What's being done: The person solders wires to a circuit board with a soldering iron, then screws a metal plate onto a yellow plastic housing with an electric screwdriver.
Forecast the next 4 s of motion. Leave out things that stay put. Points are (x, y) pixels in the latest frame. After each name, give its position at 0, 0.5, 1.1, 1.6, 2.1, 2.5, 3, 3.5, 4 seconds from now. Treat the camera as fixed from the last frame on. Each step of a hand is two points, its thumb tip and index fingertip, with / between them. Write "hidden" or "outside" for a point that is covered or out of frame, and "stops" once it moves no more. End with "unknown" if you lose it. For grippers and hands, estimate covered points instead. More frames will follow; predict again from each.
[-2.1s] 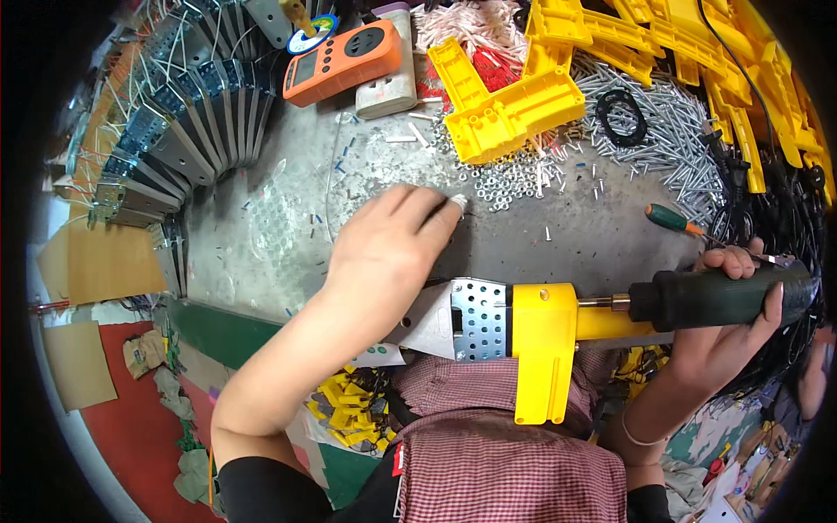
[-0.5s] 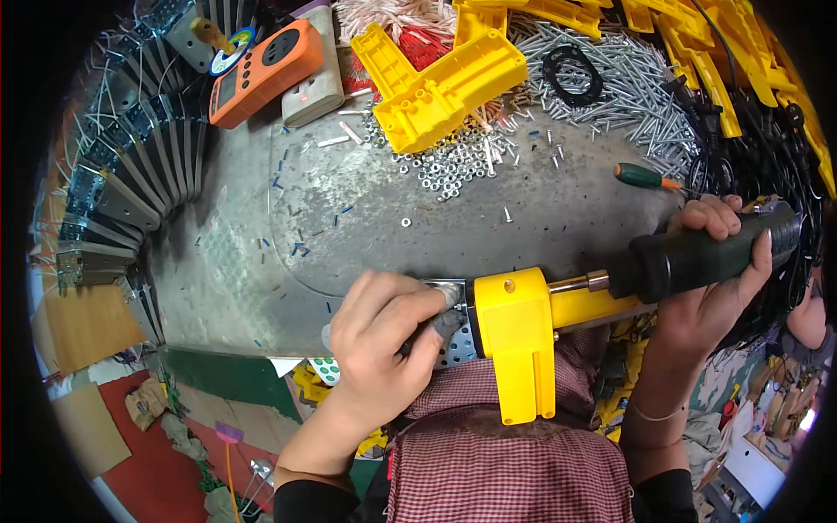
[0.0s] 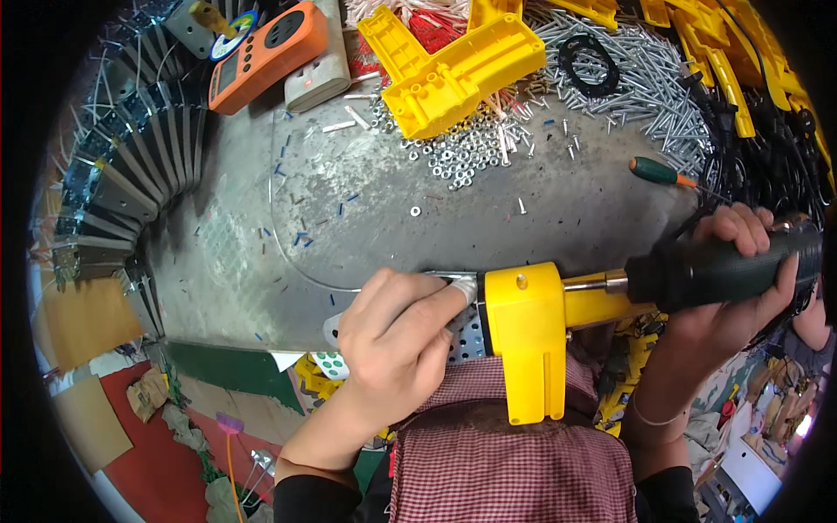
dark green electric screwdriver: (713, 272) (711, 308) (702, 308) (708, 312) (707, 306) (708, 305) (708, 308) (720, 318) (772, 228)
assembled yellow heating tool with black cord: (523, 311) (510, 303) (513, 300) (519, 302) (520, 297) (522, 295) (520, 296) (512, 304) (484, 300)
left hand: (440, 326)/(458, 290) (468, 347)/(454, 267) (460, 342)/(455, 271) (380, 244)/(396, 207) (448, 354)/(442, 340) (455, 361)/(451, 348) (463, 351)/(455, 331) (456, 349)/(455, 335) (416, 349)/(410, 293)
right hand: (793, 260)/(770, 215) (781, 304)/(763, 248) (776, 304)/(759, 259) (771, 311)/(755, 249) (770, 309)/(757, 248) (772, 305)/(758, 267) (773, 302)/(757, 266) (777, 318)/(762, 276) (750, 274)/(783, 251)

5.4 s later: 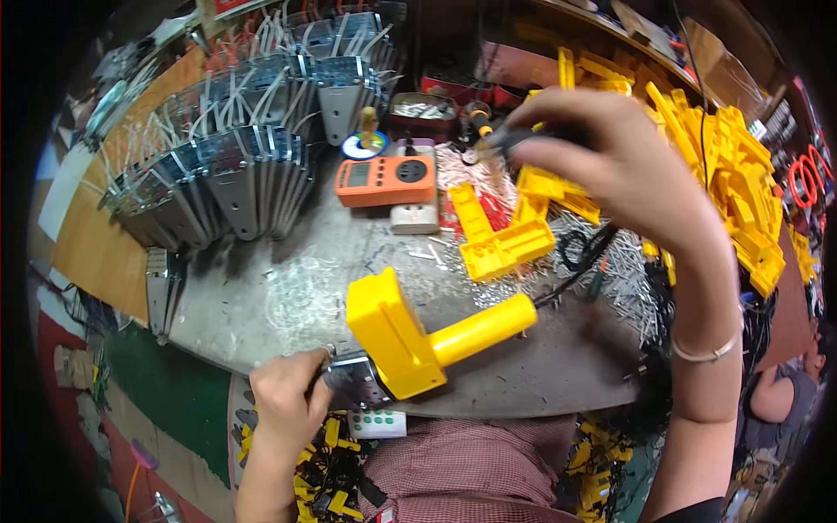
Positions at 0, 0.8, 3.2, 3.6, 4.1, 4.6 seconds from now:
assembled yellow heating tool with black cord: (408, 360) (390, 312) (344, 435) (283, 443) hidden hidden
perforated metal plate with white wires: (160, 288) (160, 288) (160, 288) (160, 288) (160, 288) (194, 339)
left hand: (323, 372)/(323, 357) (309, 399)/(300, 374) (373, 445)/(371, 419) (315, 464)/(310, 447) (167, 343)/(142, 327) (205, 376)/(167, 327)
right hand: (525, 151)/(521, 125) (421, 155)/(415, 140) (508, 358)/(483, 290) (439, 486)/(425, 426) (452, 468)/(412, 441) (532, 462)/(514, 424)

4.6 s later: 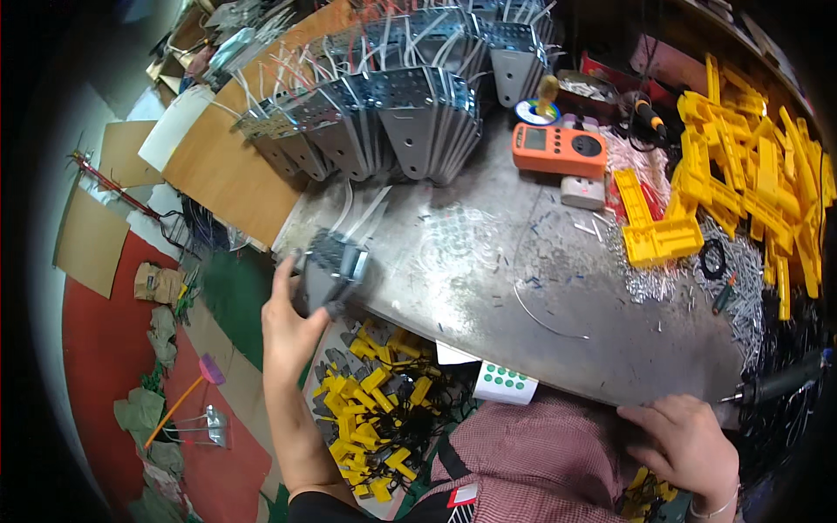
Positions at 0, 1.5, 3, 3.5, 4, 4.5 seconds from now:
yellow plastic housing half: (651, 238) (651, 238) (640, 253) (535, 288) (562, 311) (551, 315)
perforated metal plate with white wires: (327, 268) (647, 365) (619, 349) (659, 365) stops
perforated metal plate with white wires: (348, 268) (454, 245) stops
black ring gasket: (713, 259) (703, 351) hidden hidden (649, 372) (649, 372)
left hand: (326, 307)/(296, 253) (622, 392)/(648, 317) (629, 416)/(676, 344) (607, 299)/(546, 220) (596, 335)/(557, 251) (582, 337)/(546, 261)
right hand: (631, 455)/(629, 412) (711, 363)/(715, 351) (673, 266)/(671, 229) (680, 328)/(692, 296) (714, 263)/(714, 257) (714, 260)/(716, 247)

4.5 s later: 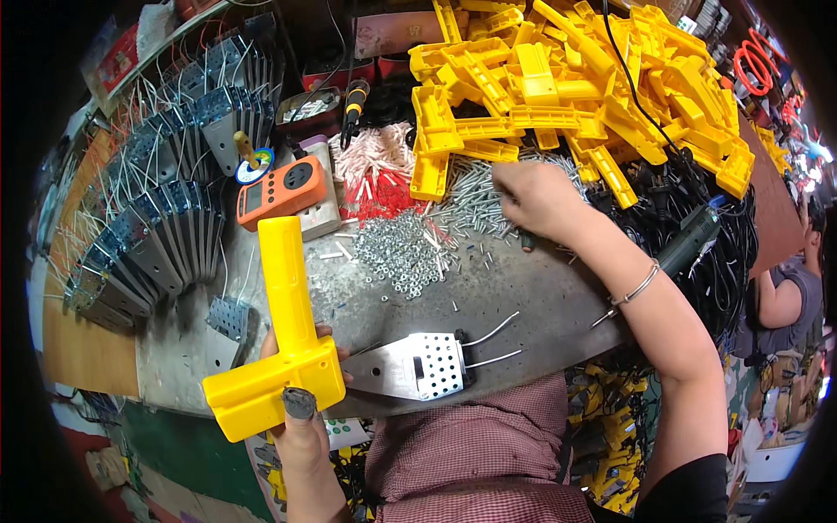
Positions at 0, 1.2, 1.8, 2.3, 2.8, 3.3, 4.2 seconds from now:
yellow plastic housing half: (298, 373) (400, 321) (418, 344) (423, 347) (447, 340) (487, 347) (477, 337)
perforated metal plate with white wires: (412, 366) (412, 366) (412, 366) (412, 366) (416, 370) (419, 372) (395, 365)
long silver screws: hidden (464, 329) (482, 364) (468, 361) hidden hidden hidden
left hand: (298, 398)/(288, 317) (413, 369)/(381, 303) (439, 378)/(392, 320) (431, 359)/(410, 320) (460, 395)/(425, 315) (447, 396)/(448, 324) (471, 390)/(525, 350)
right hand: (508, 197)/(504, 183) (483, 298)/(481, 277) (479, 333)/(481, 311) (491, 340)/(511, 332) (524, 313)/(478, 287) (534, 357)/(517, 325) (497, 386)/(518, 340)

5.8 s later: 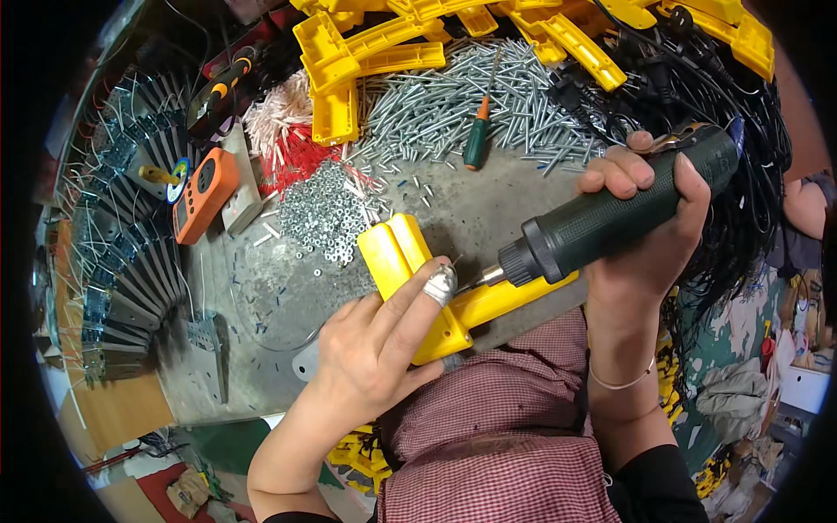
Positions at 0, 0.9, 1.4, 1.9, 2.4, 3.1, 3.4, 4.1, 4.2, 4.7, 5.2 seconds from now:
dark green electric screwdriver: (615, 216) (607, 212) (612, 212) (628, 206) (632, 207) (629, 204) (624, 207) (627, 212) (629, 212) (638, 215) (657, 256)
yellow plastic housing half: (425, 314) (429, 296) (443, 309) (451, 307) (446, 311) (438, 312) (438, 312) (437, 317) (434, 318) (432, 320) (443, 313)
perforated metal plate with white wires: (343, 350) (339, 352) (363, 348) (374, 345) stops
left hand: (429, 364)/(443, 279) (434, 365)/(446, 282) (314, 294)/(318, 273) (381, 345)/(364, 336) (385, 347)/(373, 330) (295, 261)/(294, 255) (332, 302)/(322, 287) (379, 343)/(377, 331) (375, 342)/(373, 327) (368, 347)/(376, 323) (426, 370)/(385, 298)
right hand: (690, 161)/(647, 140) (678, 165)/(633, 141) (671, 162)/(626, 134) (677, 165)/(638, 137) (681, 156)/(642, 138) (678, 163)/(638, 136) (677, 168)/(637, 142) (682, 167)/(641, 146) unknown

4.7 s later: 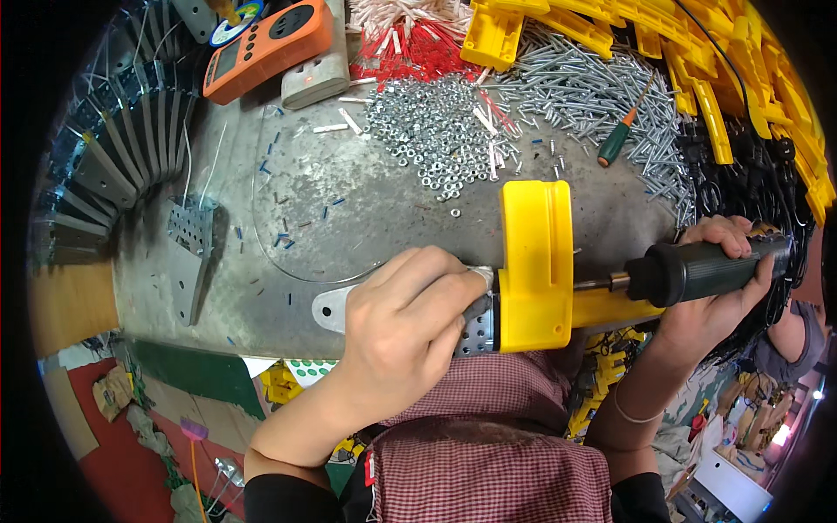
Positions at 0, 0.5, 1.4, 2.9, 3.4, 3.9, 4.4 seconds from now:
dark green electric screwdriver: (702, 271) (704, 312) (698, 314) (697, 316) (695, 312) (696, 324) (758, 287)
yellow plastic housing half: (536, 298) (539, 293) (536, 287) (549, 291) (547, 289) (524, 296) (522, 283)
perforated metal plate with white wires: (434, 311) (435, 310) (436, 317) (436, 292) (435, 290) (424, 299) (424, 303)
black ring gasket: (496, 311) (500, 315) (493, 312) (511, 303) (507, 301) hidden hidden
left hand: (442, 307)/(475, 283) (490, 348)/(495, 257) (493, 335)/(488, 260) (477, 353)/(475, 336) (472, 348)/(479, 332) (457, 347)/(455, 332) (447, 336)/(434, 310)
right hand: (769, 261)/(748, 224) (768, 311)/(758, 280) (761, 312)/(747, 281) (752, 315)/(745, 285) (756, 311)/(747, 284) (746, 323)/(732, 295) (780, 296)/(763, 246)

